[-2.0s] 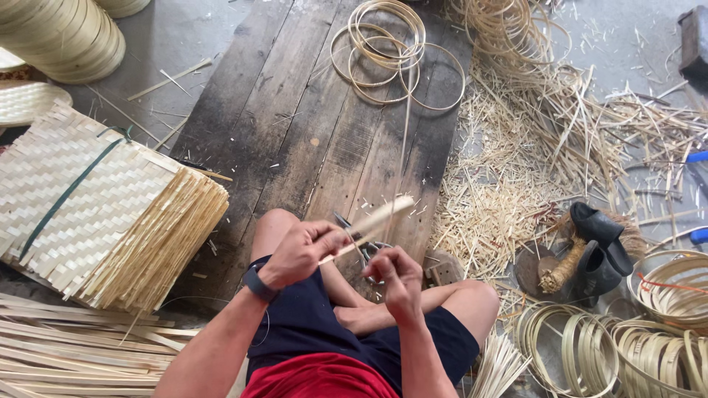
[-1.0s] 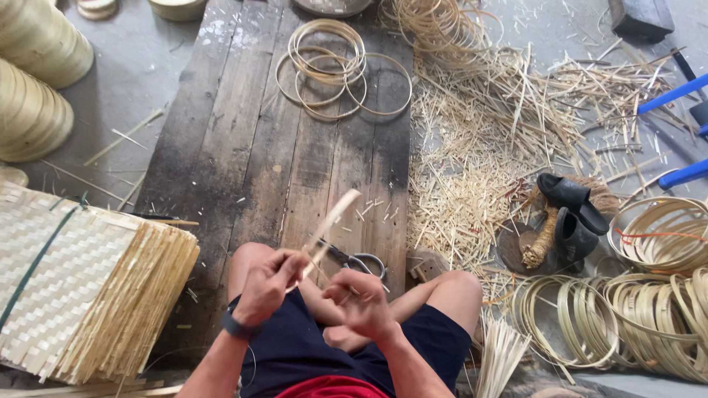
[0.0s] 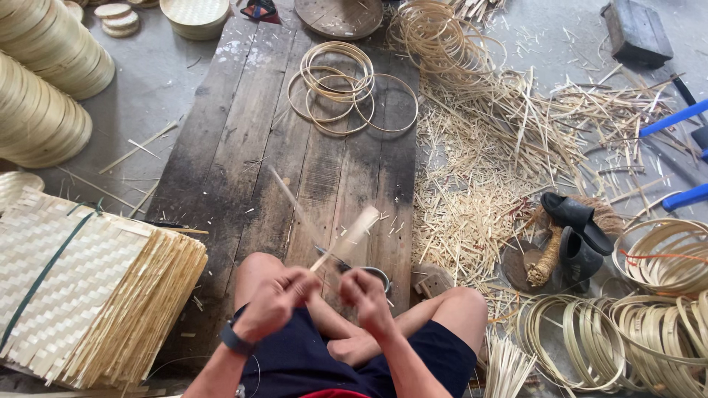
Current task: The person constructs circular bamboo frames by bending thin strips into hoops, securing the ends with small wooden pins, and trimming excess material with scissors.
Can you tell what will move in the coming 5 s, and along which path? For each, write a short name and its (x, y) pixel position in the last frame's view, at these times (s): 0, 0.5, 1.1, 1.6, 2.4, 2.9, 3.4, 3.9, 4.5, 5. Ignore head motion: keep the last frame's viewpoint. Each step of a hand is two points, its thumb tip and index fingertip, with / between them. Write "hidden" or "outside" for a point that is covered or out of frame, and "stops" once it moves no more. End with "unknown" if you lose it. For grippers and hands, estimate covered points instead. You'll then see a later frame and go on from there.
bamboo hoop: (343, 238) (276, 245) (266, 270) (259, 334) (206, 304) (213, 237) (205, 250) (210, 243) (192, 198) (231, 194)
thin bamboo binding strip: (299, 210) (255, 253) (283, 305) (305, 348) (298, 266) (255, 295) (304, 323) (299, 339) (330, 288) hidden
left hand: (316, 288)/(324, 293) (317, 287)/(327, 273) (283, 285)/(276, 273) (279, 291)/(284, 298) (286, 265)/(288, 274) (228, 238)/(220, 238) (275, 268)/(273, 259) (279, 274)/(280, 262) (309, 278)/(313, 270) (290, 253)/(290, 245)
right hand: (338, 282)/(338, 292) (325, 282)/(327, 273) (277, 279)/(271, 280) (279, 291)/(277, 287) (296, 275)/(298, 275) (359, 240)/(347, 247) (285, 273)/(292, 289) (294, 348)/(313, 353) (341, 303)/(344, 315) (340, 299)/(338, 297)

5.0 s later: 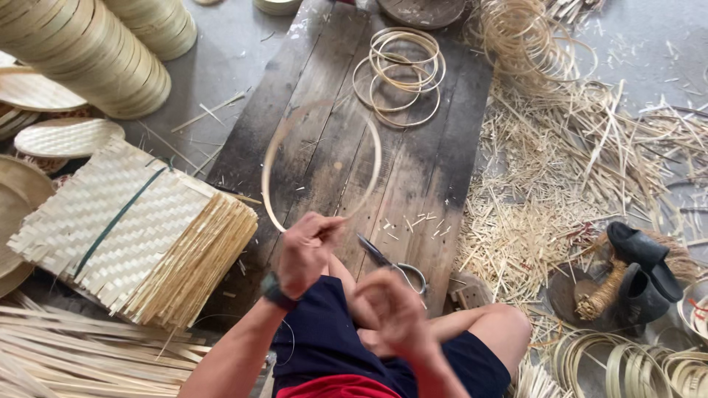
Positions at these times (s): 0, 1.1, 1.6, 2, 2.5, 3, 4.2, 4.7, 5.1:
bamboo hoop: (322, 166) (360, 301) (355, 291) (346, 278) (362, 71) stops
flexible bamboo hoop strip: hidden hidden hidden hidden hidden (164, 335) hidden (248, 243) (265, 262)
thin bamboo binding strip: hidden (415, 240) (393, 231) (400, 228) hidden hidden hidden (414, 285) (406, 283)
left hand: (339, 227)/(340, 219) (349, 214)/(357, 255) (338, 223)/(334, 239) (318, 220)/(317, 237) (215, 352)/(214, 342) (240, 332)/(244, 321) unknown
right hand: (385, 284)/(382, 281) (365, 248)/(376, 245) (417, 232)/(407, 247) (406, 243)/(401, 244) (399, 205)/(390, 208) (336, 293)/(333, 287) (345, 280)/(330, 283) (442, 239)/(436, 236) (452, 247)/(443, 235)

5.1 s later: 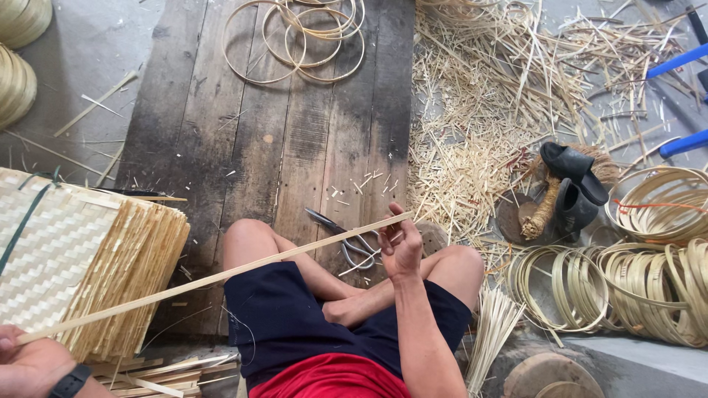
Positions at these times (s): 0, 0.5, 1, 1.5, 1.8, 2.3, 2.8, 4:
flexible bamboo hoop strip: (210, 279) (230, 273) (230, 296) (233, 292) (238, 291) (240, 286) (283, 285) (307, 222)
thin bamboo binding strip: (365, 261) (404, 228) (284, 284) (255, 312) (284, 287) (265, 298) (373, 210) (414, 179)
right hand: (402, 216)/(391, 205) (447, 195)/(467, 187) (286, 246)/(259, 247) (277, 262)/(250, 263) (275, 261)/(273, 251) (269, 274)/(263, 265) (289, 270)/(312, 250) (432, 192)/(409, 191)

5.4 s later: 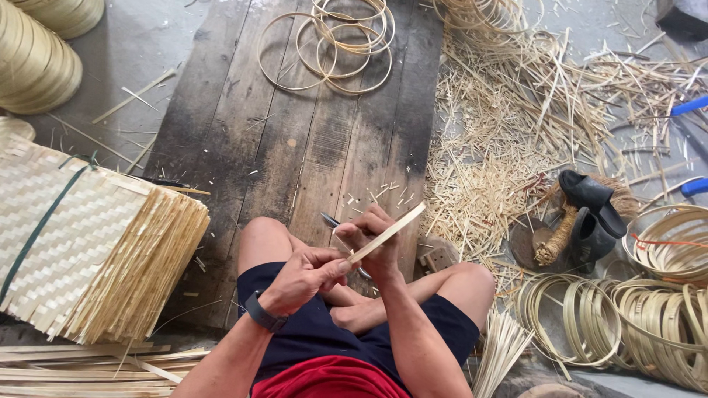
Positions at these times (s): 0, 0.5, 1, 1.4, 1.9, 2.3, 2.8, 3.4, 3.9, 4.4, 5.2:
flexible bamboo hoop strip: (376, 241) (342, 231) (382, 246) (392, 276) (353, 229) (399, 278) (351, 226) (375, 251) (353, 219) (399, 219) (351, 285)
thin bamboo binding strip: hidden (310, 179) (375, 249) (357, 180) (310, 279) (320, 261) (331, 240) (342, 217) hidden hidden hidden
left hand: (346, 264)/(357, 266) (345, 258)/(352, 252) (345, 269)/(353, 277) (350, 294)/(363, 290) (330, 253)/(335, 253) (351, 293)/(359, 292) (334, 260)/(340, 258) (333, 274)/(338, 268) (328, 241)/(332, 224) (337, 239)/(338, 230) (336, 250)/(336, 250)
right hand: (342, 226)/(350, 229) (353, 242)/(355, 232) (386, 258)/(388, 264) (351, 223)/(348, 231) (336, 279)/(340, 273) (344, 260)/(340, 262) (339, 270)/(341, 265) (342, 242)/(338, 250) (344, 243)/(340, 243) (335, 226)/(330, 229) (340, 256)/(339, 252)

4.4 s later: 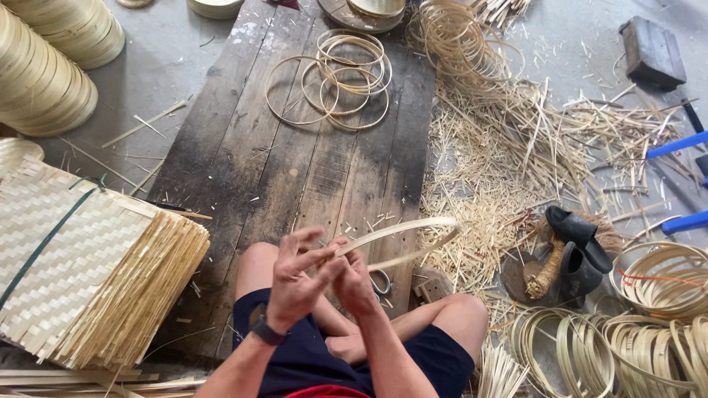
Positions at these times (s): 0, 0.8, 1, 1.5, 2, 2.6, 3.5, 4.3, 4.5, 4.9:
flexible bamboo hoop strip: (393, 243) (345, 310) (336, 303) (336, 293) (351, 288) (329, 265) (341, 251) (357, 287) (395, 308) (357, 277)
thin bamboo binding strip: hidden hidden hidden (317, 252) (317, 254) (316, 257) (330, 283) (337, 276) stops
left hand: (334, 262)/(334, 253) (331, 275)/(331, 276) (335, 277)/(335, 279) (333, 265)/(330, 279) (313, 241)/(308, 242) (315, 257)/(318, 244) (318, 265)/(321, 253) (351, 267)/(345, 271) (370, 283)/(362, 287) (324, 249)/(326, 248)
right hand: (332, 250)/(327, 253) (335, 280)/(334, 276) (339, 278)/(341, 279) (344, 276)/(347, 271) (382, 263)/(377, 260) (322, 270)/(327, 289) (320, 302)/(314, 298) (324, 242)/(335, 259) (374, 210)/(367, 225) (350, 270)/(345, 276)

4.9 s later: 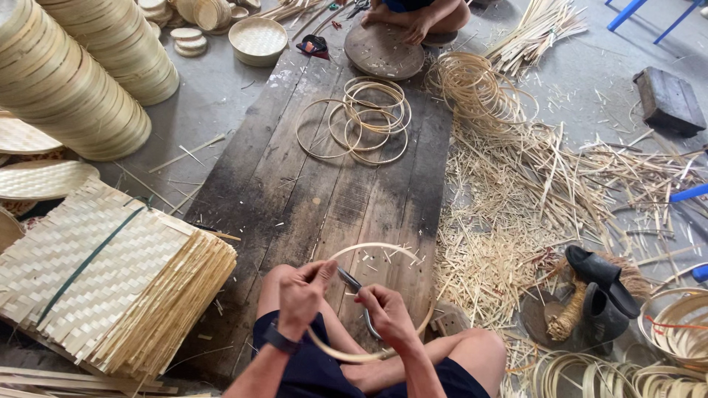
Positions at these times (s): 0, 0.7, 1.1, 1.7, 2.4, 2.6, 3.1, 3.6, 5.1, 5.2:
flexible bamboo hoop strip: (368, 302) (370, 363) (371, 371) (368, 344) (364, 331) (361, 333) (333, 179) (368, 98) stops
long flat bamboo strip: hidden hidden hidden hidden hidden hidden hidden outside (392, 352) (376, 326)
thin bamboo binding strip: (352, 294) (335, 308) (332, 318) hidden hidden hidden hidden hidden (615, 351) (589, 326)
left hand: (336, 269)/(339, 269) (334, 270)/(348, 308) (341, 271)/(338, 313) (345, 282)/(345, 300) (331, 270)/(328, 291) (324, 270)/(323, 291) (224, 333)/(223, 319) outside (176, 367)/(171, 366) (164, 342)/(156, 333)
right hand: (361, 292)/(356, 299) (338, 314)/(343, 299) (341, 316)/(350, 312) (362, 292)/(388, 293) (388, 276)/(403, 301) (389, 269)/(397, 297) (395, 234)/(385, 236) (347, 287)/(342, 292) (593, 317)/(607, 305) (558, 293)/(580, 279)

